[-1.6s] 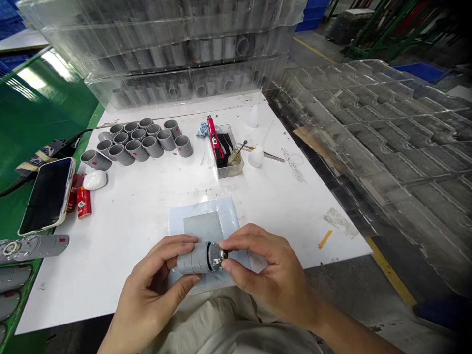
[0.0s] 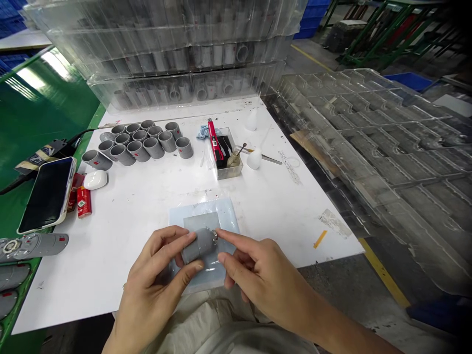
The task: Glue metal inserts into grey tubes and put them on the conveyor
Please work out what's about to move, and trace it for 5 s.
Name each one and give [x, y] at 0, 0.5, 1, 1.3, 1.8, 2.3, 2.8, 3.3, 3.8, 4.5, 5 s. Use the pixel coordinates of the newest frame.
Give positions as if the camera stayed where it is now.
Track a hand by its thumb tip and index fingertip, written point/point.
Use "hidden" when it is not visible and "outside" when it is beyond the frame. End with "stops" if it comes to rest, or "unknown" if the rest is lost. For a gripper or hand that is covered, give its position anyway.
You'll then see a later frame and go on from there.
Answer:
grey plastic tube: [196, 246] [197, 237] [202, 234] [202, 237] [204, 237] [204, 235] [202, 234] [205, 237] [206, 244] [212, 252] [213, 253]
round metal insert: [212, 239] [201, 237] [204, 235] [205, 237] [205, 237] [204, 236] [205, 236] [205, 237] [206, 243] hidden hidden
thin glue applicator stick: [240, 150] [240, 150] [240, 150] [240, 150] [235, 152] [208, 220] [205, 218] [249, 161] [237, 151] [211, 249] [211, 250]
left hand: [197, 259]/[198, 237] [202, 244]/[190, 209] [208, 241]/[195, 218] [208, 243]/[194, 217] [207, 246]/[195, 215] [206, 244]/[190, 211] [205, 242]/[188, 212] [205, 245]/[191, 214] [207, 248]/[195, 217] [211, 258]/[207, 226] [212, 257]/[207, 223]
right hand: [220, 254]/[210, 230] [231, 206]/[227, 195] [264, 159]/[267, 154] [252, 153]/[256, 152] [241, 151]/[238, 150] [231, 219]/[223, 218] [211, 219]/[207, 222] [281, 148]/[275, 155] [246, 135]/[244, 140] [227, 239]/[220, 245] [223, 242]/[215, 248]

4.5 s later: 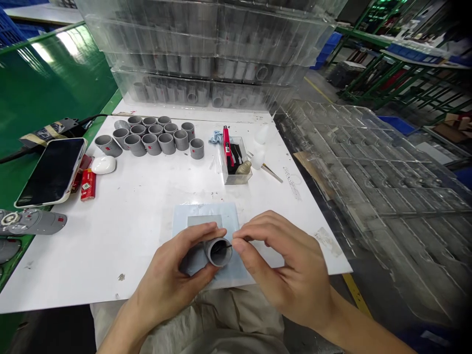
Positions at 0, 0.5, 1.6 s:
grey plastic tube: [218, 252] [219, 253] [210, 240]
thin glue applicator stick: [227, 247] [228, 247] [248, 160]
left hand: [214, 258]/[217, 226] [215, 258]/[217, 223] [209, 249]/[204, 214]
right hand: [241, 240]/[237, 244] [238, 242]/[233, 246] [263, 188]/[261, 182]

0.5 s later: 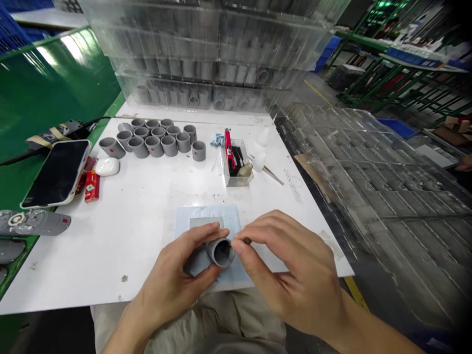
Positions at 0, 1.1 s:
grey plastic tube: [221, 252] [211, 239]
thin glue applicator stick: [230, 246] [249, 161]
left hand: [217, 257]/[219, 222] [211, 248]/[206, 213]
right hand: [240, 241]/[236, 244] [265, 188]/[262, 183]

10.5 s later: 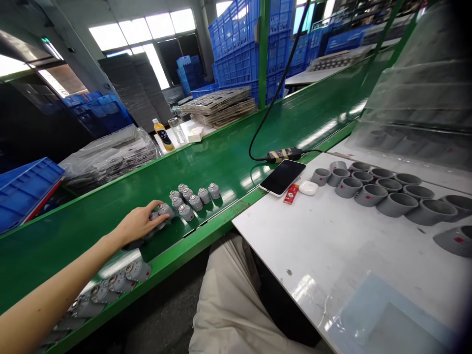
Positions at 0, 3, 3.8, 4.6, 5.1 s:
bunch of assembled grey tubes: hidden [95, 298] [105, 298] [119, 255] [85, 272]
bunch of assembled grey tubes: hidden [130, 274] [128, 280] [158, 199] [151, 209]
left hand: [168, 214]/[162, 207] [85, 293]/[96, 273] [100, 305]/[103, 288] [106, 259]/[110, 249] [17, 273]/[31, 264]

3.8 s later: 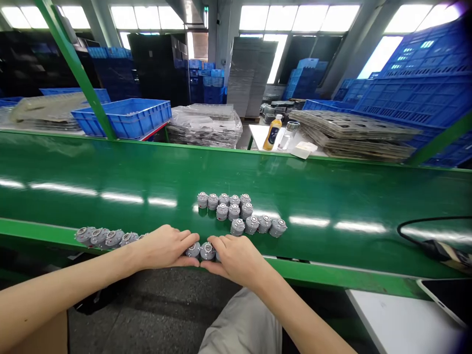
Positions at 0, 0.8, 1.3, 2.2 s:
bunch of assembled grey tubes: [189, 250] [198, 216] [173, 211] [173, 211]
bunch of assembled grey tubes: [212, 252] [262, 198] [248, 201] [241, 203]
bunch of assembled grey tubes: [93, 236] [93, 236] [93, 236] [129, 227]
bunch of assembled grey tubes: [122, 239] [122, 239] [122, 239] [149, 229]
left hand: [199, 263]/[194, 243] [204, 220]/[202, 210] [163, 190]/[164, 186] [136, 237]/[142, 225]
right hand: [203, 264]/[212, 247] [256, 202]/[258, 192] [244, 204]/[244, 194] [144, 238]/[154, 227]

